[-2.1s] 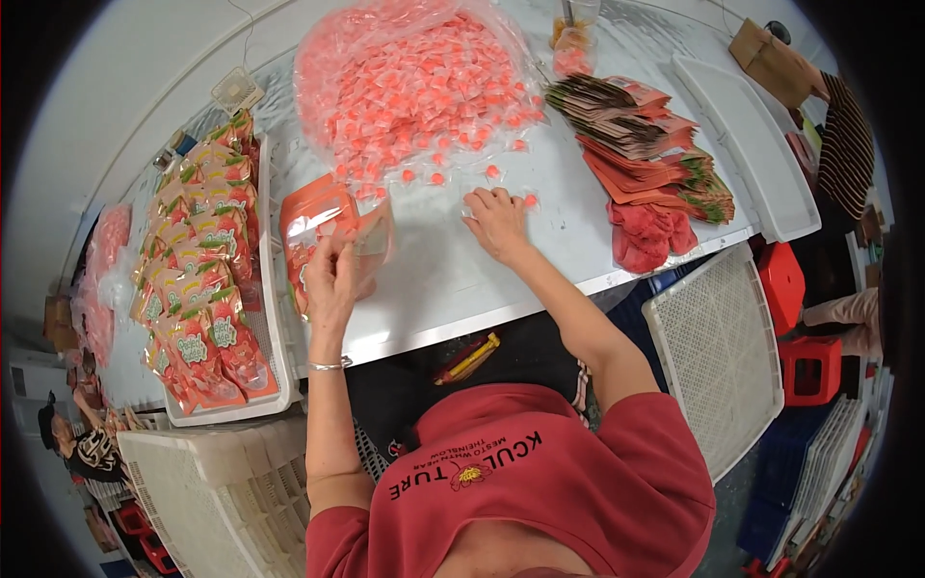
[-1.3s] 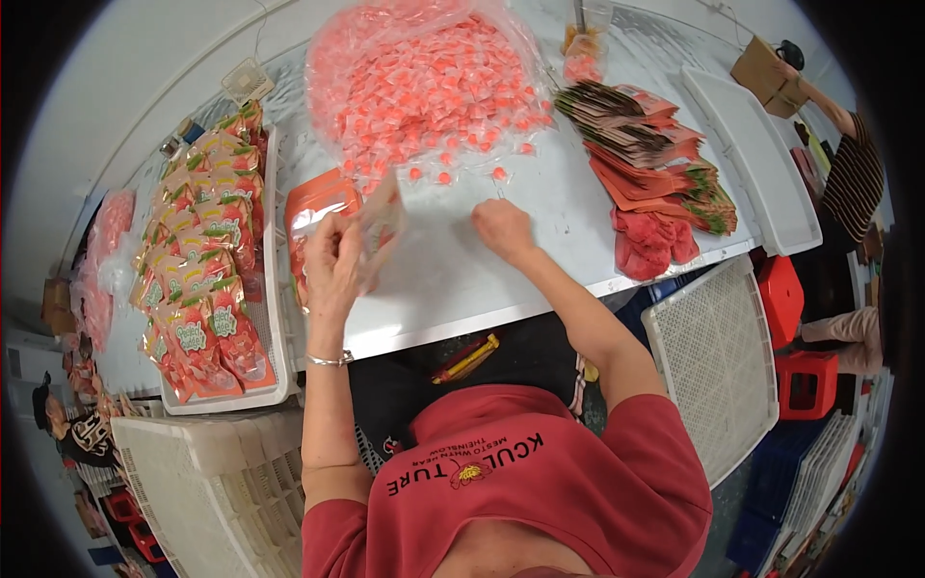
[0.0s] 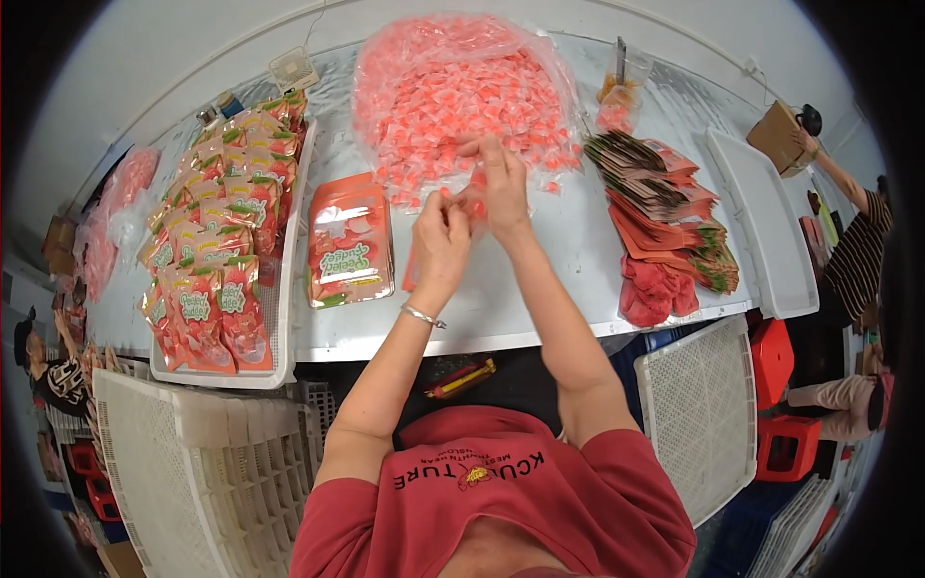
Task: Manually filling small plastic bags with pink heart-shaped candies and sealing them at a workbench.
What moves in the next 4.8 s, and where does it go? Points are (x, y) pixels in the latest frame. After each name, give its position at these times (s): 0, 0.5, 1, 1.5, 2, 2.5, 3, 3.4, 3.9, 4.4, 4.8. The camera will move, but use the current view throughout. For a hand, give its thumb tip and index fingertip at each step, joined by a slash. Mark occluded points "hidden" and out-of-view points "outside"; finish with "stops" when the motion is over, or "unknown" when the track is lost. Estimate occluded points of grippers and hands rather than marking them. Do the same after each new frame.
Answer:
red printed candy pouch: (445, 234) (445, 196) (455, 214) (437, 224) (408, 256) (404, 268) (381, 281) (385, 278) (387, 277) (396, 271) (372, 278)
handful of wrapped pink candies: hidden hidden hidden hidden (515, 186) (514, 231) (515, 227) (503, 235) (503, 233) (505, 234) (501, 247)
left hand: (457, 209)/(454, 214) (416, 188)/(417, 196) (432, 218)/(430, 223) (406, 219)/(407, 233) (363, 239)/(359, 261) (356, 248)/(352, 272) (322, 267)/(320, 286) (329, 263)/(327, 282) (336, 262)/(331, 283) (347, 258)/(341, 278) (318, 262)/(315, 282)
right hand: (503, 136)/(475, 146) (513, 202)/(513, 190) (457, 233)/(462, 222) (434, 292)/(441, 266) (496, 188)/(504, 174) (546, 190)/(545, 185) (459, 232)/(463, 226) (497, 202)/(495, 196) (507, 193)/(502, 191) (505, 218)/(511, 200) (525, 204)/(512, 193)

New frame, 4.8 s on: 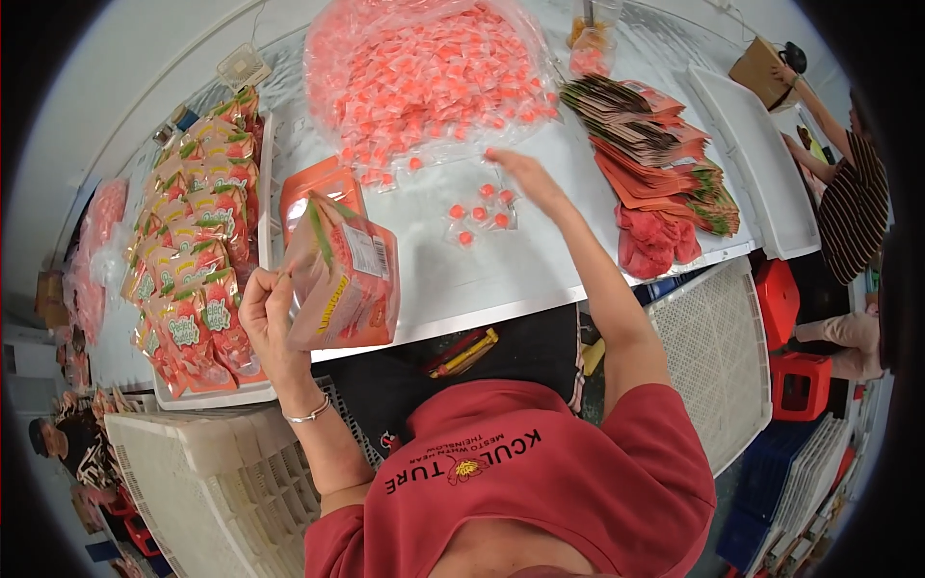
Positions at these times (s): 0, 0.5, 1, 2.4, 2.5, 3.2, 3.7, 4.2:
red printed candy pouch: (343, 277) (402, 245) (427, 224) (350, 277) (353, 276) (365, 290) (374, 254) (446, 213)
handful of wrapped pink candies: (481, 212) (487, 192) (430, 164) hidden hidden hidden hidden hidden
handful of wrapped pink candies: hidden hidden hidden (451, 206) (455, 207) (463, 206) (464, 208) (442, 130)
left hand: (283, 274)/(285, 295) (364, 230)/(358, 248) (401, 173)/(395, 182) (294, 283)/(296, 304) (295, 280)/(297, 302) (306, 282)/(306, 303) (328, 235)/(323, 266) (415, 169)/(411, 178)
right hand: (499, 163)/(484, 154) (465, 180)/(471, 188) (415, 158)/(425, 157) (439, 197)/(437, 176) (451, 182)/(447, 165) (532, 172)/(535, 155) (446, 214)/(453, 209) (428, 104)/(435, 110)

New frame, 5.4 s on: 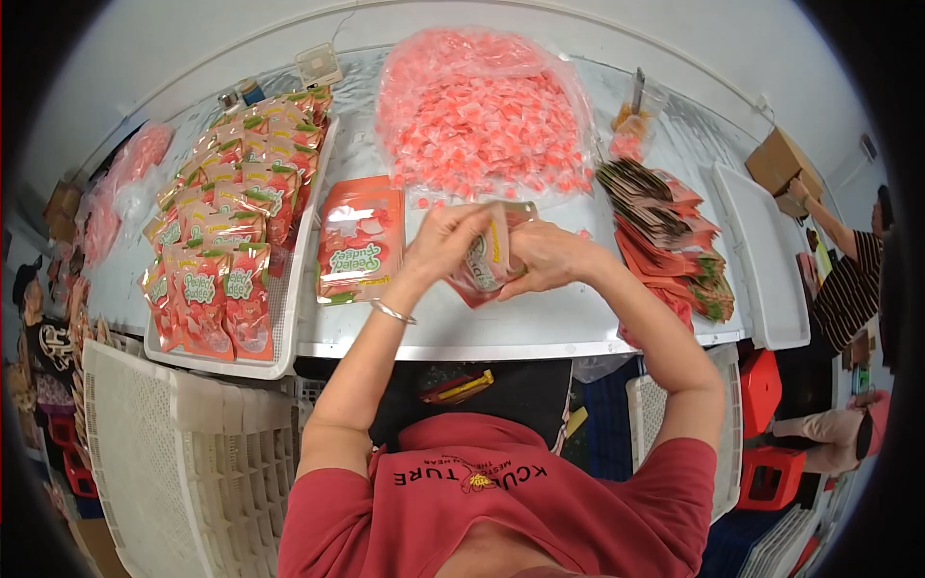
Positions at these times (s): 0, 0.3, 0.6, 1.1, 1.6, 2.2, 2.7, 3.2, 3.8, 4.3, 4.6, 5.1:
red printed candy pouch: (487, 256) (476, 255) (462, 266) (469, 275) (463, 282) (358, 279) (191, 297) (199, 258) (191, 264) (200, 278) stops
handful of wrapped pink candies: hidden hidden hidden hidden hidden hidden hidden hidden hidden (514, 212) (526, 223) (527, 234)
left hand: (479, 208)/(486, 213) (465, 211)/(469, 219) (441, 227)/(453, 234) (460, 245)/(464, 235) (449, 241)/(451, 241) (330, 255)/(329, 242) (275, 301)/(198, 301) (263, 273)/(197, 267) (223, 268)/(185, 284) (351, 301)/(356, 277) (370, 278)/(365, 270) (385, 266)/(374, 270)
right hand: (505, 282)/(503, 263) (501, 286)/(506, 266) (503, 254)/(506, 237) (501, 245)/(500, 240) (478, 251)/(493, 248) (421, 237)/(417, 229) (207, 263)/(209, 241) (427, 290)/(426, 265) (456, 183)/(467, 161) (498, 236)/(500, 213) (505, 241)/(510, 219) (407, 267)/(399, 252)

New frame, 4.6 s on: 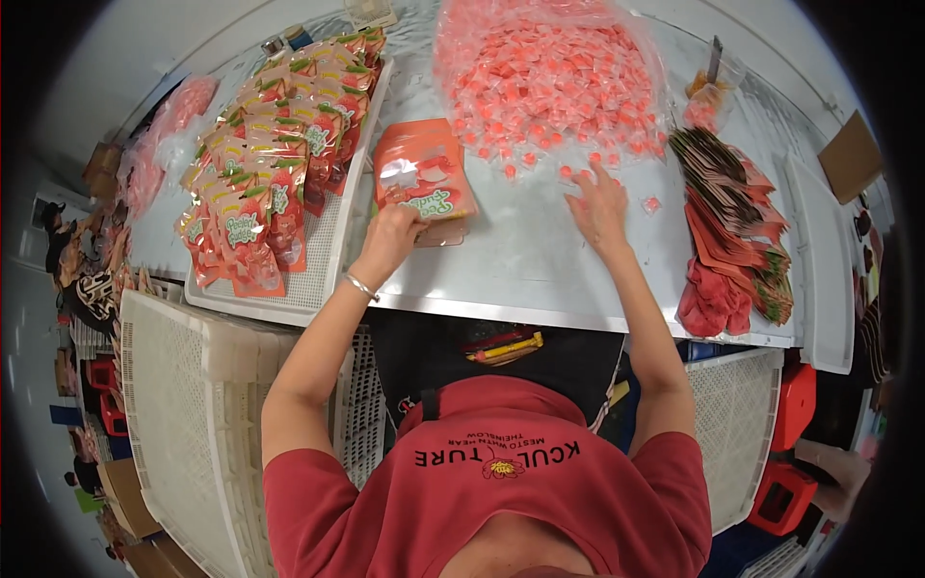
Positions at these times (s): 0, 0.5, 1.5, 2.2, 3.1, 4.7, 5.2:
red printed candy pouch: (423, 176) (413, 187) (430, 174) (465, 189) (457, 245) (517, 222) (544, 190)
handful of wrapped pink candies: (590, 181) (591, 193) (591, 193) (598, 189) (593, 228) (556, 161) hidden
left hand: (418, 227)/(414, 218) (435, 215)/(423, 219) (443, 183)/(437, 183) (461, 185)/(466, 182) (442, 208)/(437, 222) (529, 160)/(521, 173) (526, 170)/(519, 179)
right hand: (566, 198)/(573, 174) (459, 218)/(450, 202) (461, 233)/(451, 217) (562, 183)/(573, 167) (495, 268)/(490, 264) (549, 141)/(548, 148) (530, 257)/(540, 228)

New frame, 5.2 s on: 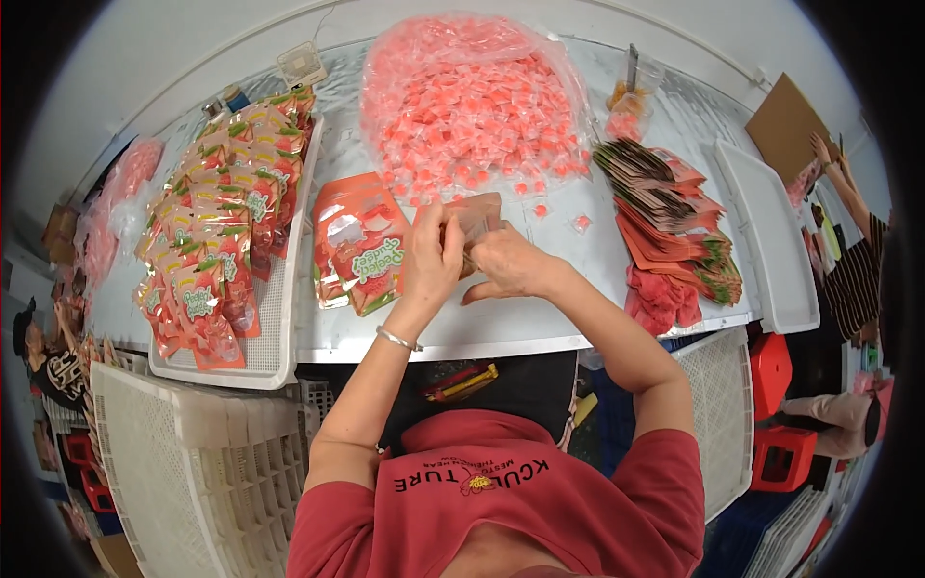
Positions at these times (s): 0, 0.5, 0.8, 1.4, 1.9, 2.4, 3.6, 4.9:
red printed candy pouch: (471, 231) (367, 255) (359, 295) (393, 288) (378, 311) (454, 248) (353, 244) (415, 278)
handful of wrapped pink candies: hidden hidden (543, 192) (534, 247) (528, 249) (563, 220) hidden hidden
handful of wrapped pink candies: hidden hidden hidden hidden hidden hidden (441, 197) (521, 257)
left hand: (453, 215)/(448, 224) (332, 225)/(334, 244) (316, 262)/(321, 285) (355, 257)/(354, 277) (330, 278)/(331, 298) (431, 211)/(431, 222) (307, 208)/(314, 228) (372, 236)/(372, 255)
right hand: (469, 295)/(475, 266) (535, 207)/(521, 189) (526, 193)/(545, 178) (523, 225)/(530, 210) (505, 244)/(511, 218) (551, 189)/(549, 203) (421, 194)/(424, 177) (534, 217)/(534, 213)

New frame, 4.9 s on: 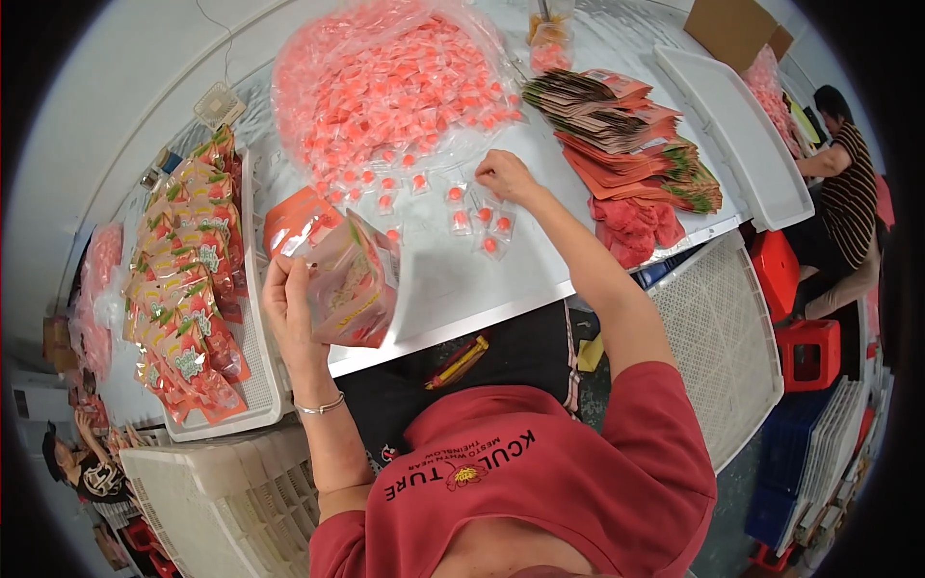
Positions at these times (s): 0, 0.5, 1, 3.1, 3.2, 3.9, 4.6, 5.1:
red printed candy pouch: (351, 285) (344, 293) (331, 297) (423, 202) (430, 201) (414, 280) (380, 297) (372, 291)
left hand: (297, 259)/(303, 276) (289, 268)/(293, 287) (272, 282)/(276, 297) (387, 178)/(394, 192) (392, 179)/(399, 193) (390, 235)/(403, 229) (361, 276)/(360, 257) (353, 267)/(353, 254)
right hand: (480, 177)/(480, 173) (460, 239)/(460, 208) (489, 198)/(484, 195) (424, 206)/(418, 187) (432, 220)/(424, 200) (454, 294)/(435, 270) (396, 250)/(392, 243) (374, 261)/(381, 249)

